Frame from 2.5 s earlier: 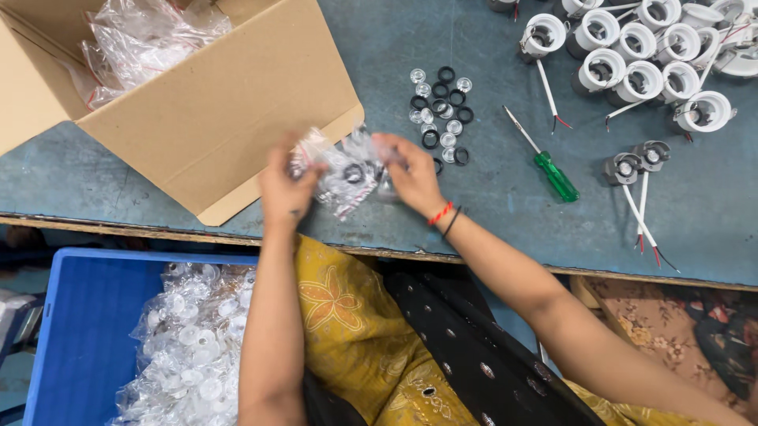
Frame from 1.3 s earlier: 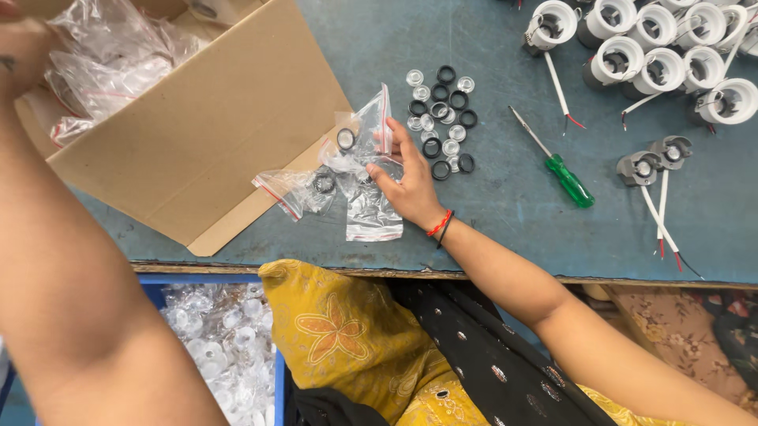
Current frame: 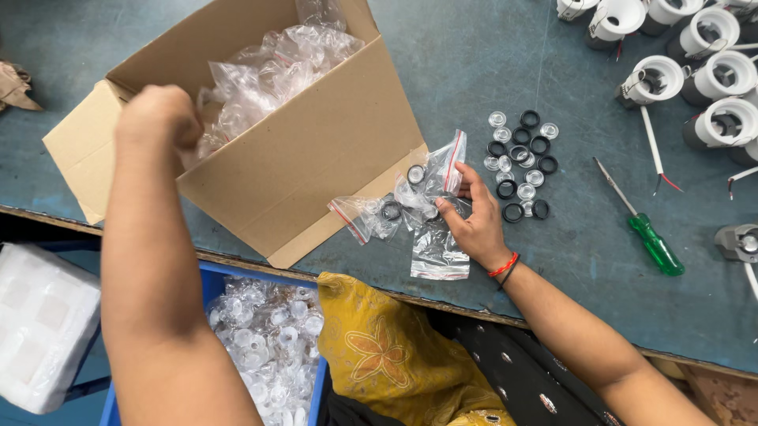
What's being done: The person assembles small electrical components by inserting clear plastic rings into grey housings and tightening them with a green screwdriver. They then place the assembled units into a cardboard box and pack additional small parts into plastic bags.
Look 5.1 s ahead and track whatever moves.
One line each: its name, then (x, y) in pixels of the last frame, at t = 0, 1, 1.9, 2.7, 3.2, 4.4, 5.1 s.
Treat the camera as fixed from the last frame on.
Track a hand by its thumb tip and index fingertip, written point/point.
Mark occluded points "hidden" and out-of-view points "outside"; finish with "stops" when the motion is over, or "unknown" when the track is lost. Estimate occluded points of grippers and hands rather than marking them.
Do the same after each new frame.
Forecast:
open cardboard box: (261, 130) (261, 130) (285, 187) (291, 183) (283, 188) (301, 172) (300, 150)
small zip bag with black ring: (367, 215) (385, 227) (410, 239) stops
left hand: (187, 139)/(182, 122) (367, 223)/(360, 198) (316, 271)/(319, 246) (314, 273)/(320, 246) (312, 271)/(317, 245) (329, 260)/(319, 244) (359, 197)/(326, 146)
right hand: (439, 201)/(457, 163) (438, 199)/(459, 159) (331, 179)/(276, 156) (326, 143)/(307, 134) (302, 83)/(326, 74) (398, 74)/(403, 63) (438, 209)/(430, 171)

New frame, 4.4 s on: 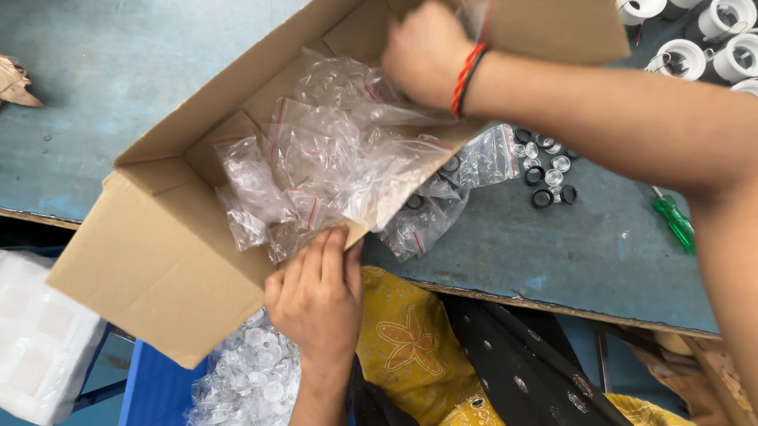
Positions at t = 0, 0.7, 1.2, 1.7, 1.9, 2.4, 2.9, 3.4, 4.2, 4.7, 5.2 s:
open cardboard box: (314, 160) (310, 141) (308, 171) (312, 177) (315, 178) (298, 169) (265, 95) (266, 101) stops
clear zip bag with ring and lens: hidden hidden hidden hidden hidden (334, 57) (431, 136) (478, 175) (480, 166) (488, 204) (483, 190)
clear zip bag with ring and lens: hidden hidden hidden hidden hidden hidden hidden (424, 174) (460, 139) stops
small zip bag with black ring: (417, 219) (417, 219) (417, 219) (417, 219) (417, 219) (417, 219) (417, 219) (366, 210) (360, 186) stops
left hand: (347, 244)/(337, 228) (370, 184)/(337, 135) (388, 216)/(382, 189) (392, 232)/(384, 197) (394, 229)/(387, 196) (373, 215)/(374, 187) (272, 99)/(271, 73) (438, 212)/(434, 178) (468, 152)/(466, 142) (491, 156)/(475, 173) (482, 142)/(467, 169)
right hand: (403, 64)/(408, 53) (449, 192)/(440, 156) (378, 134)/(344, 144) (357, 177)/(340, 172) (360, 181)/(354, 168) (353, 18)/(351, 36) unknown

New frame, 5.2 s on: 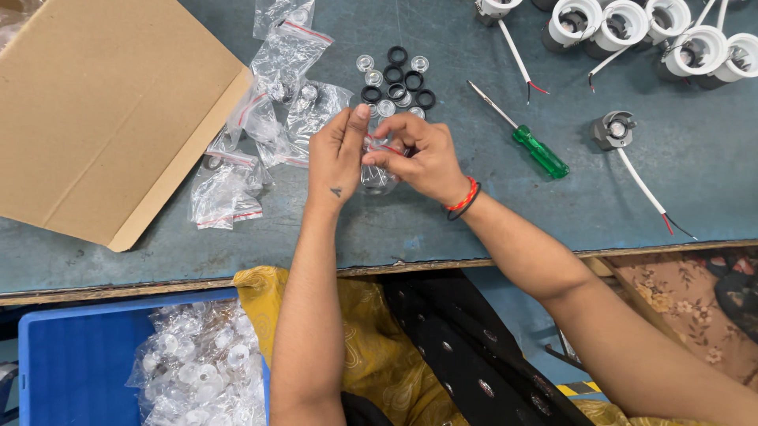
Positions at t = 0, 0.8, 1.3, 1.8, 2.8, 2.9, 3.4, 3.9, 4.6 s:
clear zip bag with ring and lens: (379, 163) (403, 171) (399, 101) (357, 79) (311, 193) (332, 201) (361, 197) (373, 189) (388, 180)
clear zip bag with ring and lens: (316, 115) (316, 115) (316, 115) (327, 127) (348, 151) (363, 173) (382, 178) (401, 154) (407, 69)
left hand: (364, 110)/(361, 142) (378, 158)/(387, 152) (361, 111)/(370, 107) (335, 92)/(332, 90) (336, 125)/(330, 122) (356, 120)/(356, 131) (361, 114)/(359, 140) (380, 134)/(375, 129) (373, 113)/(381, 115)
right hand: (370, 161)/(379, 144) (408, 160)/(423, 155) (415, 94)/(399, 101) (423, 86)/(414, 98) (364, 150)/(358, 146) (378, 159)/(369, 155) (373, 156)/(381, 144) (395, 164)/(415, 156) (425, 86)/(419, 97)

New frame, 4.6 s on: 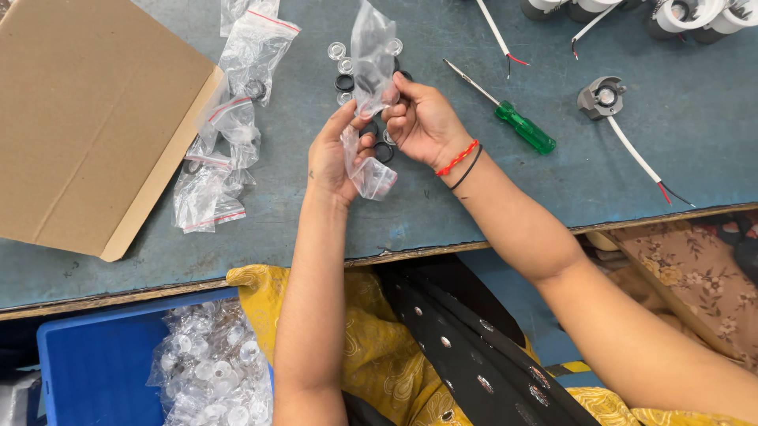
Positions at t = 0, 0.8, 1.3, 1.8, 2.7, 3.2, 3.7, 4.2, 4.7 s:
clear zip bag with ring and lens: (373, 59) (138, 182) hidden hidden hidden hidden hidden hidden hidden
clear zip bag with ring and lens: (235, 128) (242, 133) (332, 150) (333, 146) (343, 146) (369, 172) (377, 66) (333, 101) (136, 193)
clear zip bag with red strip: (258, 53) (258, 53) (258, 53) (258, 53) (258, 53) (258, 53) (258, 53) (258, 53) (283, 50)
left hand: (347, 106)/(356, 107) (124, 183)/(100, 192) (337, 141)/(325, 115) (328, 125)/(333, 125) (333, 105)/(336, 120) (343, 145)/(344, 146) (350, 100)/(339, 97) (335, 100)/(305, 84) (106, 193)/(85, 212)
right hand: (399, 75)/(393, 86) (251, 128)/(273, 110) (345, 124)/(346, 108) (360, 152)/(348, 134) (352, 150)/(364, 143) (383, 141)/(394, 147) (397, 79)/(395, 89) (372, 91)/(370, 103) (229, 81)/(261, 69)

